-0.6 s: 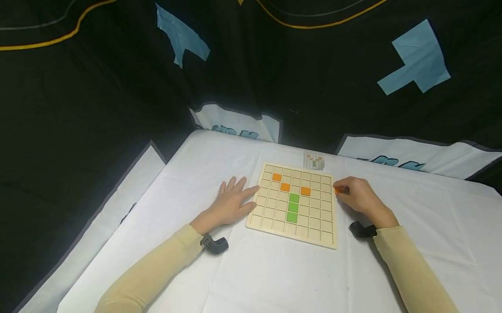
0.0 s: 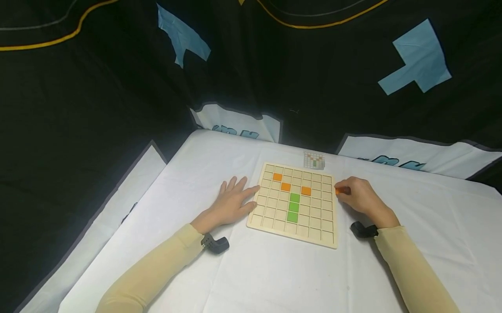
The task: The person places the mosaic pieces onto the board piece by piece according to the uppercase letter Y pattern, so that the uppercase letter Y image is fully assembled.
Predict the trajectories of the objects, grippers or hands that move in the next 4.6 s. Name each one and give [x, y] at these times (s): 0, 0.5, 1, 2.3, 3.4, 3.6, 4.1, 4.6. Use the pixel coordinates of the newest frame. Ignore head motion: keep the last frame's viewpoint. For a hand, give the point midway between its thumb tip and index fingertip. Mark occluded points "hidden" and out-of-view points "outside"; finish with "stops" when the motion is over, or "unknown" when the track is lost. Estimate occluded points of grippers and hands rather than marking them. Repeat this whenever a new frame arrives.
orange square mosaic tile: [340, 190] [340, 191] [340, 189] [320, 186] stops
right hand: [329, 191] [330, 192] [330, 190] [310, 186] [307, 184] [307, 184] stops

